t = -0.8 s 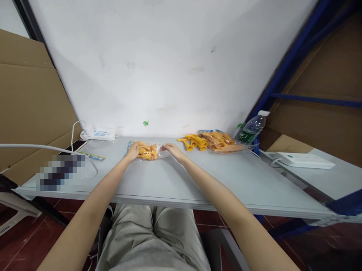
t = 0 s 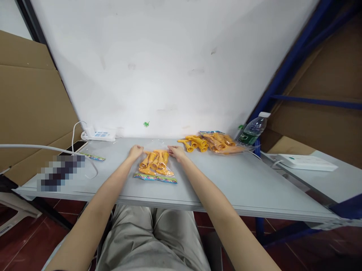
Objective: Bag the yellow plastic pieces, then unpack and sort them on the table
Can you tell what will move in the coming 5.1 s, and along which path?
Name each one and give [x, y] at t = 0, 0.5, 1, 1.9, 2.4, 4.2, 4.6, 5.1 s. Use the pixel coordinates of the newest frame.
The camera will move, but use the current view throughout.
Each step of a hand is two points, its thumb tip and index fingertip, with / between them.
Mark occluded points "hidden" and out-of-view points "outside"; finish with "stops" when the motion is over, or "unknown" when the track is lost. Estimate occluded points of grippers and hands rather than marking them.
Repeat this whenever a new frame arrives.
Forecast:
clear plastic bag with colorful header: [156, 164] [155, 163] [155, 165] [151, 166] [169, 148] [222, 139] stops
left hand: [142, 148]/[142, 149] [142, 147]/[142, 147] [142, 151]/[141, 149] [148, 147]/[151, 144] [145, 145]/[146, 138] [139, 154]/[140, 148] stops
right hand: [167, 146]/[169, 147] [167, 149]/[169, 149] [169, 152]/[169, 150] [167, 159]/[166, 156] [177, 141]/[178, 142] [233, 135]/[248, 130] [193, 140]/[193, 130] [181, 154]/[178, 153]

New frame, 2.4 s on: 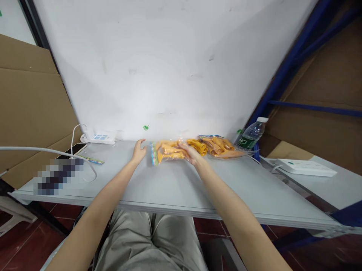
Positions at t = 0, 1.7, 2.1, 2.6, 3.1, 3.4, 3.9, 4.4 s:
clear plastic bag with colorful header: [169, 152] [221, 143] stops
clear plastic bag with colorful header: [98, 154] [98, 154] [98, 154] [98, 154] [99, 154] [110, 154] [140, 152] [142, 151]
yellow plastic piece: [186, 148] [186, 148] [186, 148] [186, 148] [186, 148] [185, 148] [180, 150] [180, 153]
left hand: [145, 148]/[146, 141] [138, 157]/[139, 151] [138, 158]/[139, 152] [138, 158]/[140, 152] [118, 152]/[109, 146] [122, 155]/[116, 153] [142, 157]/[140, 154] [142, 157]/[139, 155]
right hand: [177, 144]/[177, 146] [232, 139]/[247, 134] [193, 144]/[192, 134] [181, 157]/[177, 156] [185, 158]/[184, 150] [185, 158]/[184, 152] [182, 158]/[179, 155] [182, 158]/[183, 154]

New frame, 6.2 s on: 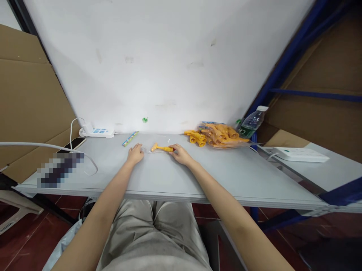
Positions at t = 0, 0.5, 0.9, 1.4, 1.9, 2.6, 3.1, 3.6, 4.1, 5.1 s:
yellow plastic piece: [163, 148] [154, 146] [151, 147] [147, 145] [146, 145] [147, 147] stops
yellow plastic piece: hidden hidden hidden hidden hidden hidden hidden hidden [192, 136] [178, 145]
right hand: [169, 152]/[167, 148] [159, 150]/[159, 146] [155, 146]/[156, 141] [151, 150]/[153, 149] [149, 147]/[150, 146] [155, 148]/[156, 147] [155, 139]/[153, 141] [159, 140]/[160, 140] [191, 132]/[191, 128] [185, 148]/[182, 143]

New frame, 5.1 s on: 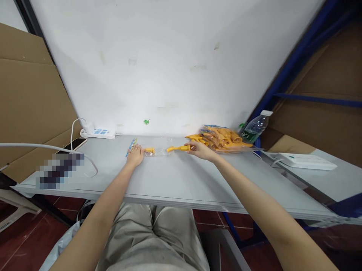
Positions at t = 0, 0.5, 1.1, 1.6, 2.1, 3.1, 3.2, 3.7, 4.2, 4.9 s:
yellow plastic piece: [180, 148] [168, 146] [159, 150] [155, 146] [151, 145] stops
right hand: [187, 151]/[184, 146] [174, 150]/[172, 145] [164, 156]/[162, 150] [159, 151]/[157, 146] [156, 150]/[158, 145] [153, 156]/[150, 154] [153, 156]/[149, 153] [153, 150]/[151, 147] [188, 143]/[187, 136] [186, 148]/[186, 142]

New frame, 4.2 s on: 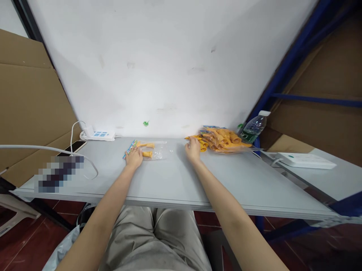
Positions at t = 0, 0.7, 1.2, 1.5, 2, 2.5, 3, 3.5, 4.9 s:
yellow plastic piece: [193, 141] [192, 144] [185, 149] [183, 150] [185, 142] [168, 150] [161, 153] [162, 149] [157, 147]
left hand: [140, 150]/[141, 148] [140, 150]/[140, 148] [140, 150]/[140, 148] [140, 150]/[140, 148] [140, 150]/[141, 148] [142, 151]/[142, 149] [148, 147]/[148, 144] [147, 146]/[148, 148] [142, 144]/[143, 145]
right hand: [187, 145]/[187, 137] [186, 149]/[185, 143] [187, 153]/[180, 148] [185, 152]/[180, 146] [185, 145]/[180, 143] [173, 154]/[167, 152] [169, 154]/[164, 153] [171, 151]/[166, 151] [164, 151]/[163, 153]

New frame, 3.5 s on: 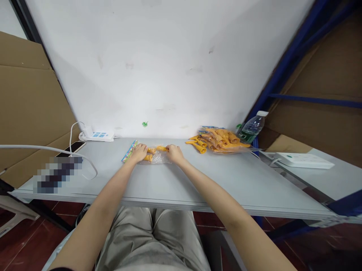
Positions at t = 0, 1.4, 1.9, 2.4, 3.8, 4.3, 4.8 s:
yellow plastic piece: [160, 149] [155, 147] stops
left hand: [146, 147]/[148, 149] [141, 145]/[143, 146] [141, 145]/[141, 146] [141, 144]/[142, 146] [142, 153]/[143, 146] [141, 152]/[144, 144] [134, 152]/[136, 144]
right hand: [170, 151]/[165, 151] [162, 152]/[162, 153] [160, 149]/[164, 148] [159, 147]/[163, 146] [156, 154]/[155, 152] [155, 152]/[155, 148] [195, 148]/[193, 145]

